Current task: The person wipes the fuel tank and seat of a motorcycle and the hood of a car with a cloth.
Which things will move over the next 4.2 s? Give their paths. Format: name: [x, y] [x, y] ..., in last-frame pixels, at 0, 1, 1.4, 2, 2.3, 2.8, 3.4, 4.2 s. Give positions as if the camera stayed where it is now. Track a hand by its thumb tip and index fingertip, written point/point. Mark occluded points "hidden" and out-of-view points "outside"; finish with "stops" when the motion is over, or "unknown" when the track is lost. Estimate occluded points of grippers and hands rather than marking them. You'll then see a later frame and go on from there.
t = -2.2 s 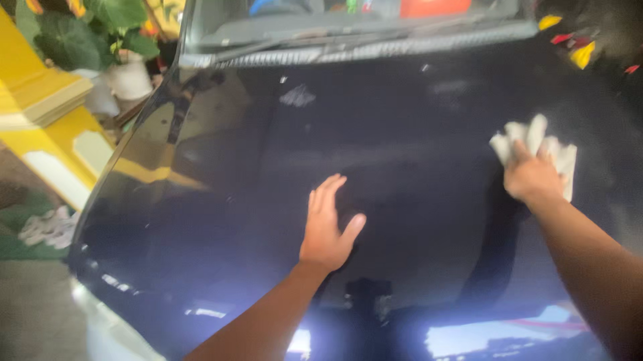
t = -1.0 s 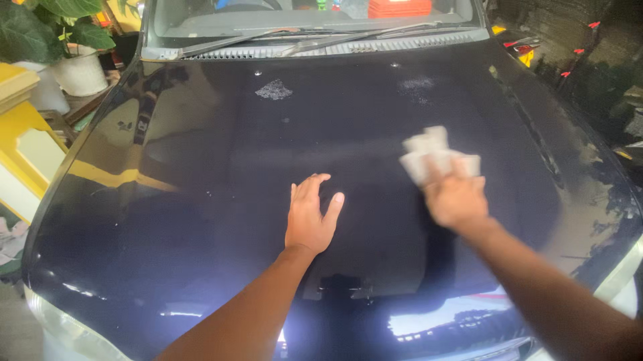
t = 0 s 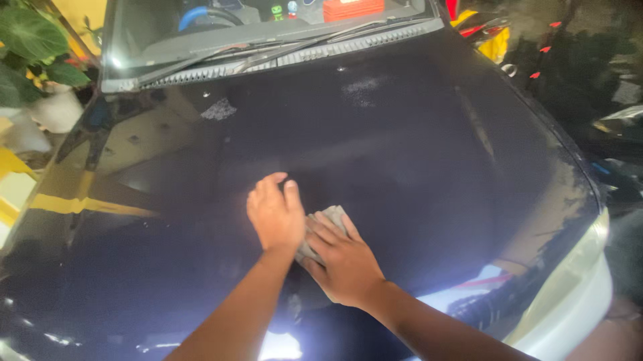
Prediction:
light grey wiping cloth: [325, 236] [424, 128] [470, 129] [380, 178] [418, 185] [453, 56] [502, 100] [415, 80]
left hand: [290, 185]/[283, 177] [368, 176]/[350, 163] [349, 176]/[336, 167] [363, 165]/[354, 152] [389, 130]/[388, 127] [455, 132]/[450, 130] [492, 126]/[488, 121] [511, 98]/[503, 95]
right hand: [306, 261]/[302, 230] [409, 152]/[403, 129] [473, 139]/[473, 125] [386, 212]/[370, 203] [429, 222]/[406, 214] [464, 72]/[450, 70] [511, 112]/[504, 86] [429, 82]/[419, 82]

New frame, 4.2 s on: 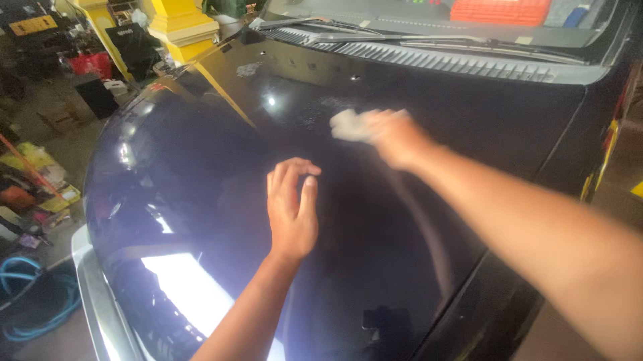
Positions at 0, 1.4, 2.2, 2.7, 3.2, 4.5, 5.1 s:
light grey wiping cloth: [357, 125] [347, 161] [571, 95] [537, 192] [392, 254] [303, 221] [572, 129]
left hand: [310, 182]/[314, 175] [350, 170]/[333, 145] [366, 180]/[350, 155] [363, 178]/[349, 158] [294, 199]/[307, 203] [270, 166]/[288, 175] [316, 149]/[330, 159]
right hand: [379, 136]/[364, 130] [354, 176]/[339, 170] [564, 125]/[564, 101] [547, 224]/[533, 203] [420, 291]/[400, 264] [334, 244]/[315, 237] [563, 133]/[571, 109]

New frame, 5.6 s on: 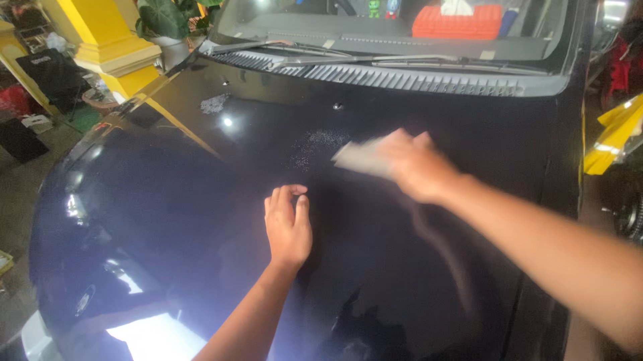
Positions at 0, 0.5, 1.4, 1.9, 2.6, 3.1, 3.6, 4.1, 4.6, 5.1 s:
light grey wiping cloth: [372, 158] [395, 96] [307, 228] [195, 298] [321, 252] [347, 266] outside [415, 256] [429, 348] outside
left hand: [301, 198]/[303, 190] [301, 200]/[291, 188] [170, 282]/[183, 270] outside outside outside outside outside/[274, 356] outside outside
right hand: [400, 171]/[381, 154] [388, 100]/[383, 90] [332, 231]/[320, 223] [222, 299]/[212, 292] [336, 260]/[328, 229] [324, 285]/[329, 251] outside [416, 285]/[410, 258] outside outside

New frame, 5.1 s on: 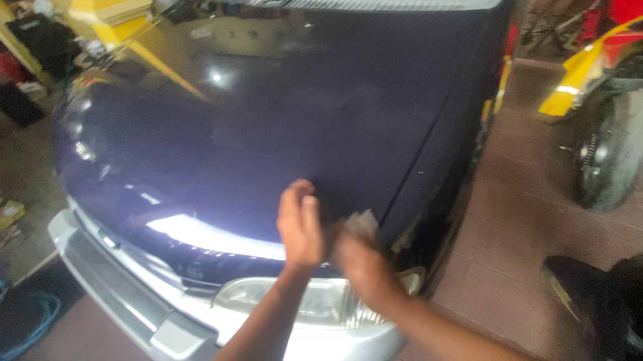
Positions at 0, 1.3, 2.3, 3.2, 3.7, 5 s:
light grey wiping cloth: [360, 231] [326, 145] [373, 99] [497, 26] [439, 82] [485, 134]
left hand: [312, 198]/[308, 181] [329, 101]/[337, 92] [359, 93]/[354, 82] [374, 95]/[358, 81] [380, 88]/[367, 71] [392, 116]/[396, 105]
right hand: [341, 250]/[334, 231] [334, 165]/[320, 160] [371, 114]/[356, 102] [493, 39]/[482, 30] [462, 98]/[445, 86] [477, 156]/[484, 134]

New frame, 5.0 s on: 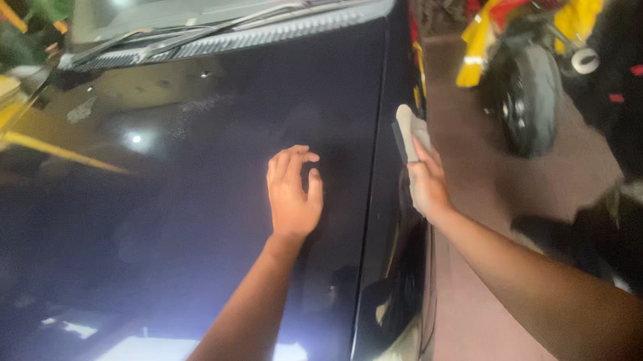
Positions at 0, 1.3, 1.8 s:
light grey wiping cloth: [414, 142] [369, 190] [364, 201]
left hand: [315, 172]/[315, 159] [284, 230]/[279, 213] [284, 232]/[277, 213]
right hand: [414, 167]/[413, 142] [383, 223]/[369, 196] [384, 242]/[369, 207]

